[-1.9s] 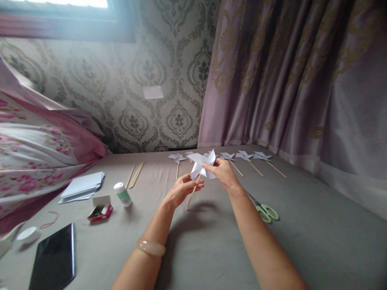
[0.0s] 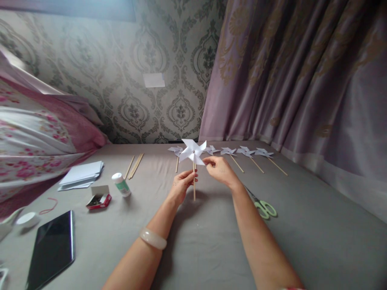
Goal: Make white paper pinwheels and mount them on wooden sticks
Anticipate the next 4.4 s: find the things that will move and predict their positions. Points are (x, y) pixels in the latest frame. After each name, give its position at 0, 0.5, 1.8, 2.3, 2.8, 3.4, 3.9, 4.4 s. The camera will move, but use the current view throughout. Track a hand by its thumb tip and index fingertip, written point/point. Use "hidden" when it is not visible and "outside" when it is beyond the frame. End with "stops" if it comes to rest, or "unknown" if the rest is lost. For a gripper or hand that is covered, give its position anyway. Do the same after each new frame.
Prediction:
left hand: (198, 173)/(198, 172) (200, 175)/(201, 173) (201, 175)/(200, 174) (200, 176)/(201, 173) (201, 176)/(200, 174) (200, 175)/(200, 172) (202, 174)/(199, 170) (213, 181)/(209, 176)
right hand: (209, 165)/(202, 160) (219, 160)/(214, 145) (221, 171)/(214, 164) (224, 162)/(217, 153) unknown

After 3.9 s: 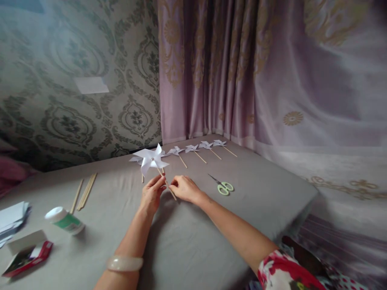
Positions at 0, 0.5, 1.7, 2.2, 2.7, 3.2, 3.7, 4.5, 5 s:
white paper pinwheel on a wooden stick: (154, 163) (163, 164) (246, 154) (245, 154) (235, 153) (229, 158) (227, 155) stops
left hand: (167, 177)/(165, 175) (179, 181)/(176, 178) (171, 186)/(172, 182) (171, 187)/(172, 182) (172, 186)/(173, 182) (174, 187)/(173, 183) (174, 187)/(173, 183) (174, 186)/(173, 183) (173, 181)/(171, 186)
right hand: (169, 187)/(169, 187) (183, 190)/(182, 190) (261, 168)/(260, 168) (258, 166)/(261, 164) (253, 167)/(252, 168) (246, 170)/(245, 171) (241, 167)/(241, 166) stops

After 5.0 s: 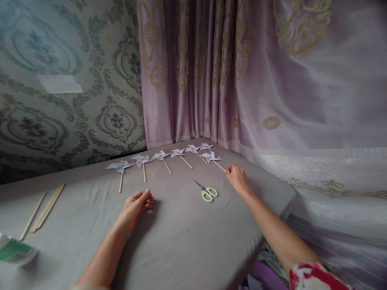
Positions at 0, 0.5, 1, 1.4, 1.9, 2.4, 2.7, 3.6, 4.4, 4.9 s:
white paper square: hidden hidden hidden hidden hidden hidden hidden hidden outside (165, 216)
small bunch of white paper squares: hidden hidden hidden hidden hidden hidden hidden outside outside (164, 217)
left hand: (153, 190)/(151, 196) (150, 198)/(154, 203) (148, 221)/(148, 222) (117, 240)/(115, 255) (90, 287)/(101, 273) outside outside outside outside (151, 208)/(143, 220)
right hand: (226, 171)/(227, 172) (161, 207)/(162, 207) (158, 209)/(157, 212) (156, 215)/(161, 220) (161, 217)/(162, 220) (161, 219)/(163, 219) (164, 218)/(164, 219) (164, 218)/(163, 220) (159, 214)/(157, 214) (164, 197)/(168, 202)

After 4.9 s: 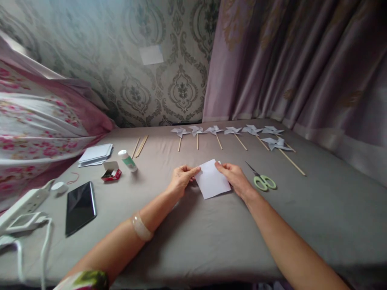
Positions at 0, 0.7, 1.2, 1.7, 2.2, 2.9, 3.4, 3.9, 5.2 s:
white paper square: (213, 179) (211, 176) (214, 173) (214, 174) (214, 176) (213, 163) (214, 164) (212, 171) (208, 172)
small bunch of white paper squares: (212, 180) (207, 178) (203, 184) (195, 188) (196, 166) (201, 162) (192, 157) (58, 117) (92, 152)
left hand: (203, 167)/(194, 174) (196, 170)/(195, 172) (195, 167)/(198, 169) (195, 166)/(192, 173) (195, 168)/(194, 169) (194, 173)/(198, 172) (185, 158)/(185, 159) (39, 118)/(33, 119) (92, 150)/(93, 143)
right hand: (215, 163)/(216, 169) (217, 167)/(220, 173) (216, 166)/(219, 169) (216, 165)/(222, 172) (216, 162)/(219, 167) (217, 165)/(220, 161) (220, 162)/(222, 159) (216, 167)/(220, 165) (214, 163)/(213, 167)

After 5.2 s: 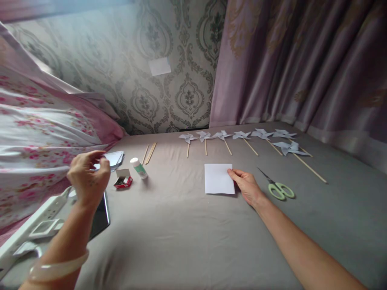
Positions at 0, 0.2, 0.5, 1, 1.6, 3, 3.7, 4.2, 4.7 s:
green-handled scissors: (276, 186) (276, 186) (276, 186) (276, 186) (276, 186) (227, 167) (226, 175) (220, 191) (218, 193)
white paper square: (219, 179) (220, 179) (222, 174) (208, 173) (202, 163) hidden (193, 157) stops
left hand: (108, 159)/(109, 152) (167, 170)/(170, 167) (208, 172)/(209, 177) (210, 174)/(210, 170) (208, 172)/(201, 172) unknown
right hand: (226, 170)/(225, 174) (228, 171)/(226, 171) (231, 169)/(232, 168) (222, 181)/(217, 183) (264, 170)/(262, 171) (224, 177)/(222, 177) (228, 172)/(220, 190) (210, 195)/(218, 204) (208, 199)/(218, 208)

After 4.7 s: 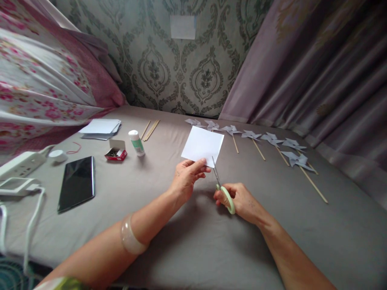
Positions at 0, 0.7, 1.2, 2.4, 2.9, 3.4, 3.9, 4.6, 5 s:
green-handled scissors: (221, 189) (222, 187) (221, 187) (221, 186) (221, 185) (222, 185) (219, 192) (253, 166) (250, 169)
white paper square: (203, 147) (202, 146) (202, 146) (205, 147) (204, 149) (204, 149) (203, 147) (219, 164) (219, 169)
left hand: (210, 160)/(204, 163) (210, 160)/(204, 163) (209, 160)/(204, 163) (211, 162)/(206, 165) (211, 163)/(206, 165) (211, 163)/(206, 166) (208, 162)/(202, 164) (207, 172)/(210, 171) (209, 173)/(211, 173)
right hand: (211, 194)/(217, 204) (210, 195)/(221, 204) (210, 192)/(222, 204) (209, 190)/(221, 203) (209, 190)/(222, 202) (209, 190)/(223, 202) (208, 195)/(219, 204) (241, 163)/(238, 173) (234, 172)/(239, 178)

